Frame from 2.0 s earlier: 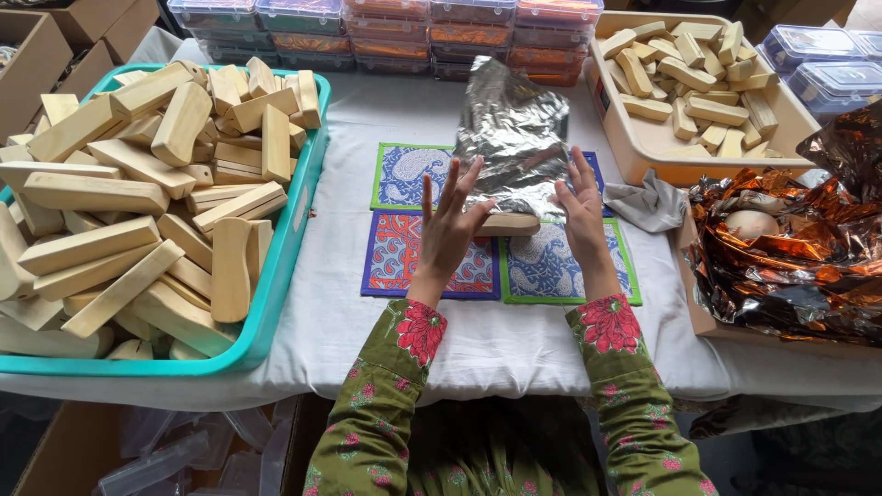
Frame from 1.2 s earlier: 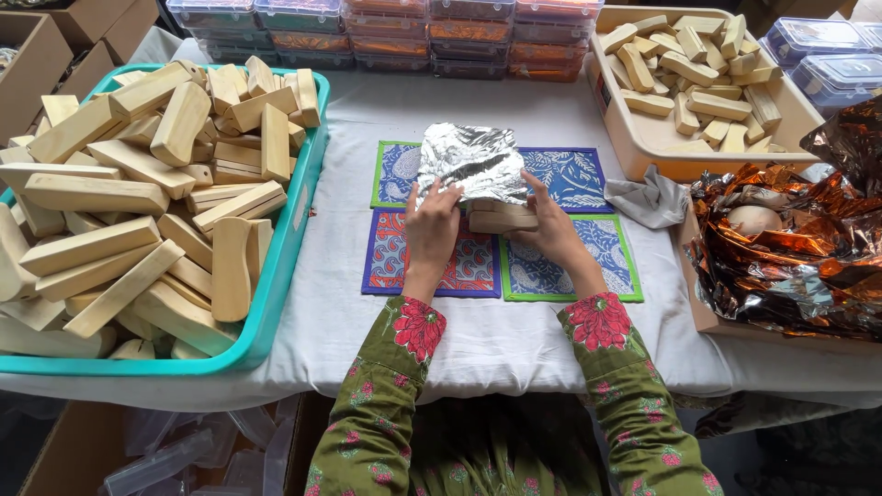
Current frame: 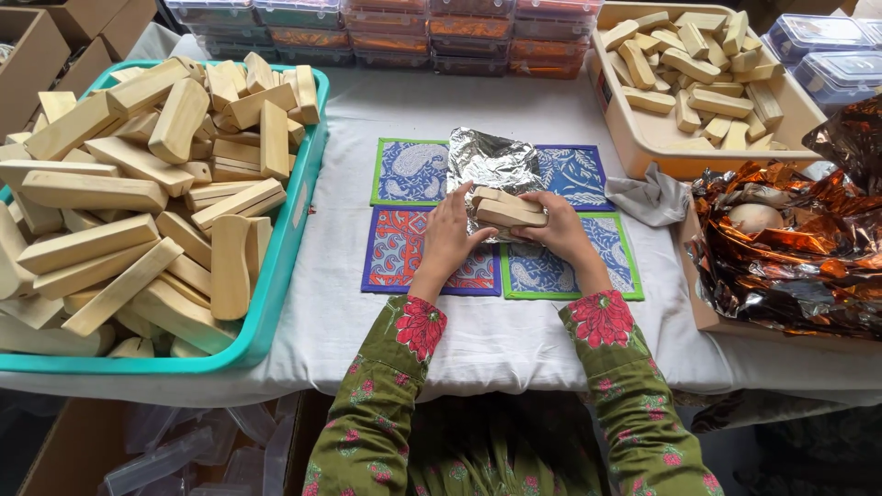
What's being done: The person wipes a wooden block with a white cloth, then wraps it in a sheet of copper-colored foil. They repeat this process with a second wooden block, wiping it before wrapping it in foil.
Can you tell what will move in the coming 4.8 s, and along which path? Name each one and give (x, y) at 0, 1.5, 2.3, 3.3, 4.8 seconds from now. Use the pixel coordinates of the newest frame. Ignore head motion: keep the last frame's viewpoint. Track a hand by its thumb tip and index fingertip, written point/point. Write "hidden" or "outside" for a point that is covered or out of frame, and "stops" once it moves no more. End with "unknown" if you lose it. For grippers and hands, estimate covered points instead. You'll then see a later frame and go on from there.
copper and silver foil sheet: (493, 165) (499, 173) (499, 173) (497, 173) (494, 202)
left hand: (498, 233)/(467, 180) (487, 239)/(483, 201) (491, 242)/(479, 199) (494, 237)/(487, 227) (483, 222)/(465, 225)
right hand: (514, 233)/(520, 194) (523, 243)/(518, 206) (516, 243)/(513, 208) (512, 253)/(508, 206) (522, 223)/(525, 225)

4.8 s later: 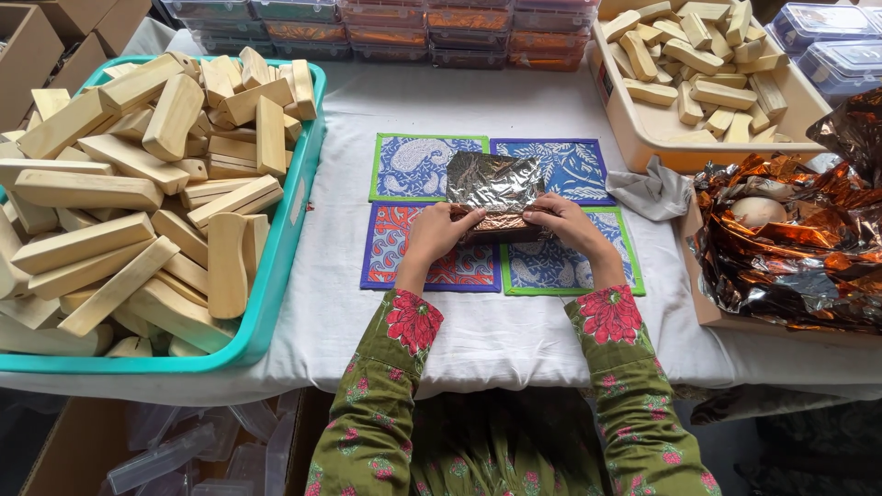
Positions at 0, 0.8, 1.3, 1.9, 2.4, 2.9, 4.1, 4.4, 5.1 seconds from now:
left hand: (485, 214)/(467, 218) (498, 224)/(489, 211) (499, 224)/(492, 209) (498, 225)/(491, 210) (500, 223)/(493, 210) (490, 247)/(490, 204) (491, 238)/(477, 196) (500, 229)/(464, 161) (444, 187)/(405, 169)
right hand: (525, 216)/(528, 217) (527, 214)/(528, 222) (543, 192)/(538, 186) (539, 193)/(530, 190) (521, 202)/(524, 199) (512, 222)/(513, 207) (521, 236)/(520, 195) stops

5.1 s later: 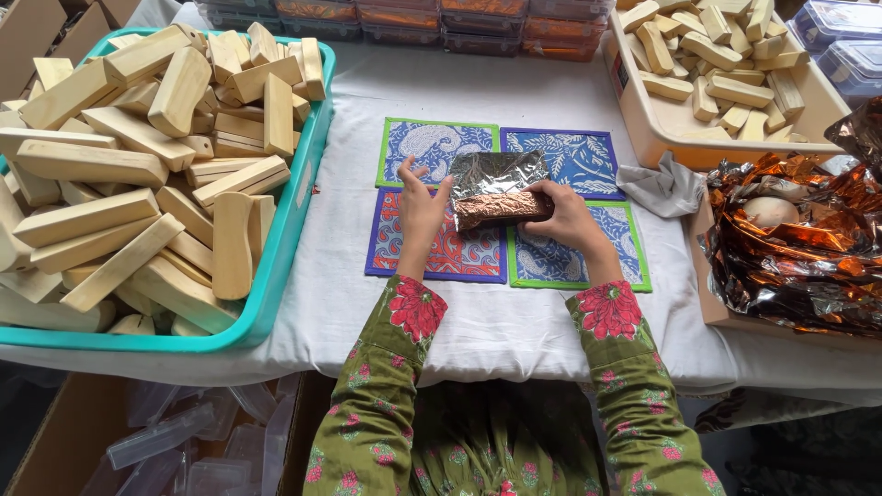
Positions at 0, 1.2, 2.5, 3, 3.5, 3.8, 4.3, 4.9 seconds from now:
copper and silver foil sheet: (499, 190) (505, 192) (518, 209) (512, 212) (503, 210) (505, 208) (513, 211) (515, 211)
left hand: (449, 178)/(410, 157) (487, 199)/(466, 187) (499, 212)/(498, 203) (496, 205)/(489, 204) (437, 177)/(421, 161) (462, 197)/(422, 156) (498, 221)/(486, 191) (511, 231)/(504, 179)
right hand: (526, 229)/(528, 193) (524, 222)/(533, 189) (537, 209)/(530, 193) stops

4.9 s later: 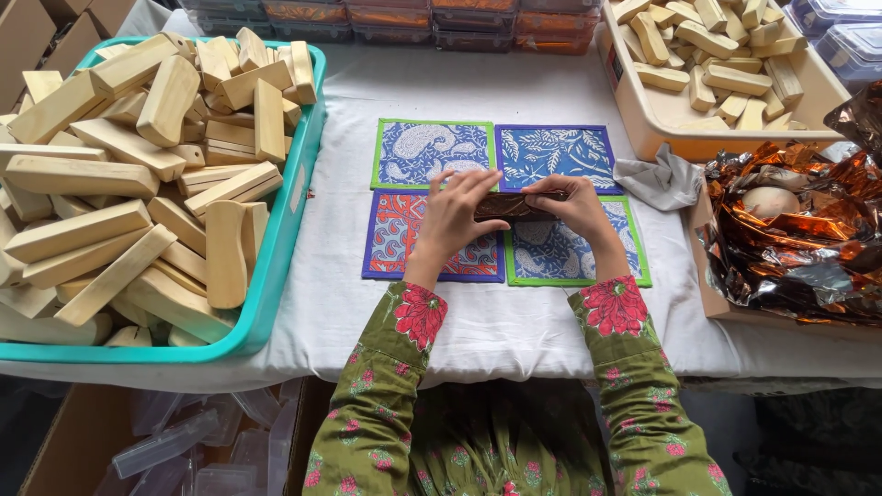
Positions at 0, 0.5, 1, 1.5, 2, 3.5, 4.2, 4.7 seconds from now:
copper and silver foil sheet: (513, 205) (517, 206) (521, 206) (512, 206) (505, 213) (509, 184) (422, 106) (413, 116)
left hand: (509, 225)/(501, 172) (503, 217)/(497, 198) (503, 217)/(496, 199) (499, 210)/(490, 197) (499, 206)/(488, 201) (499, 217)/(471, 195) (420, 135)/(389, 137) (408, 137)/(384, 139)
right hand: (532, 200)/(526, 190) (533, 186)/(531, 187) (545, 187)/(562, 155) (512, 216)/(515, 185) (514, 231)/(510, 195) (579, 155)/(584, 146) (557, 166)/(567, 148) (546, 167)/(556, 147)

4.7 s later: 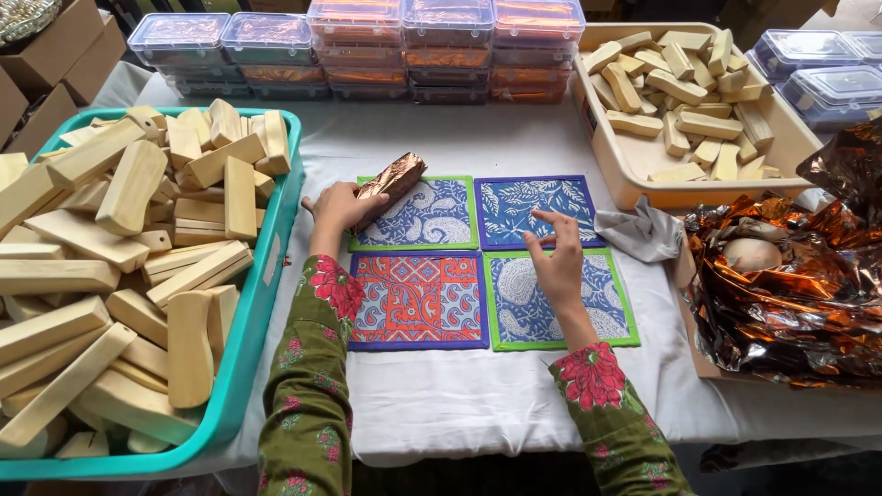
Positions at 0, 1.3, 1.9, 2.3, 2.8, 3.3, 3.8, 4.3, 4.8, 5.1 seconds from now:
copper and silver foil sheet: (390, 185) (367, 189) stops
white cloth: (639, 230) (639, 230) (658, 229) (585, 209) (517, 261) (484, 280) (492, 283) (497, 269) (488, 273) (482, 279)
left hand: (387, 199)/(364, 200) (510, 257)/(486, 215) (515, 276)/(507, 244) (505, 265)/(484, 233) (487, 251)/(485, 243) (484, 250)/(477, 241) (483, 257)/(492, 237) (481, 262)/(434, 210) (516, 302)/(498, 257) (530, 274)/(512, 236)
right hand: (525, 232)/(534, 212) (520, 246)/(526, 224) (592, 238)/(601, 231) (580, 229)/(591, 204) (545, 239)/(552, 211) (514, 249)/(520, 223) (521, 268)/(515, 218) (521, 250)/(529, 225) (540, 253)/(562, 213) (632, 142)/(660, 111)

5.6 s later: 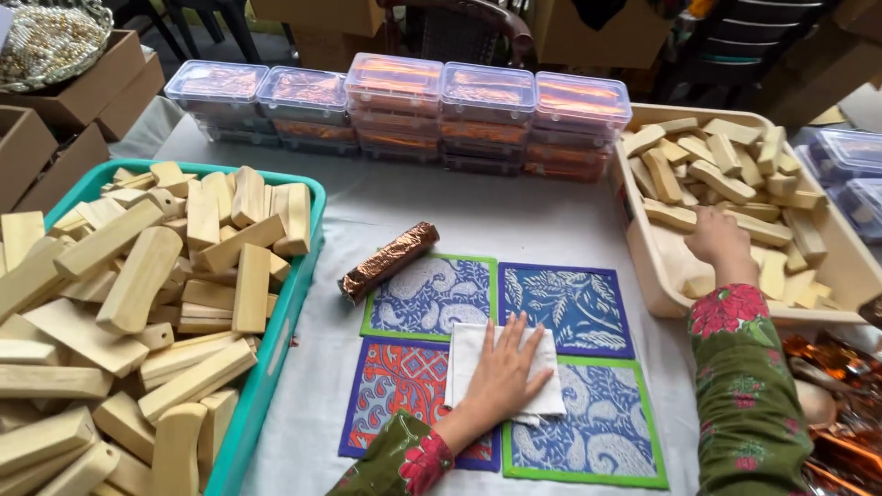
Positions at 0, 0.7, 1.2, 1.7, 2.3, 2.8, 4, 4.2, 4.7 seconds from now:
white cloth: (503, 369) (503, 369) (503, 369) (503, 369) (513, 377) (549, 419) (621, 388) (639, 388) (630, 390)
pale wooden block: hidden (676, 189) (690, 194) (682, 207) (703, 211) (560, 308) (535, 383) (516, 354) (545, 344)
pale wooden block: hidden hidden (677, 198) (672, 215) (685, 225) (550, 333) (536, 389) (533, 398) (533, 398)
left hand: (551, 372)/(538, 325) (552, 371)/(542, 326) (555, 373)/(544, 329) (556, 372)/(546, 326) (517, 338)/(514, 308) (520, 424)/(510, 406) (543, 403)/(537, 367) (510, 357)/(504, 345) (535, 369)/(524, 348)
right hand: (684, 239)/(698, 207) (680, 236)/(685, 227) (668, 214)/(704, 210) (668, 225)/(698, 212) (701, 241)/(718, 210) (589, 350)/(573, 300) (672, 348)/(624, 303) (687, 349)/(638, 306) (643, 341)/(593, 298)

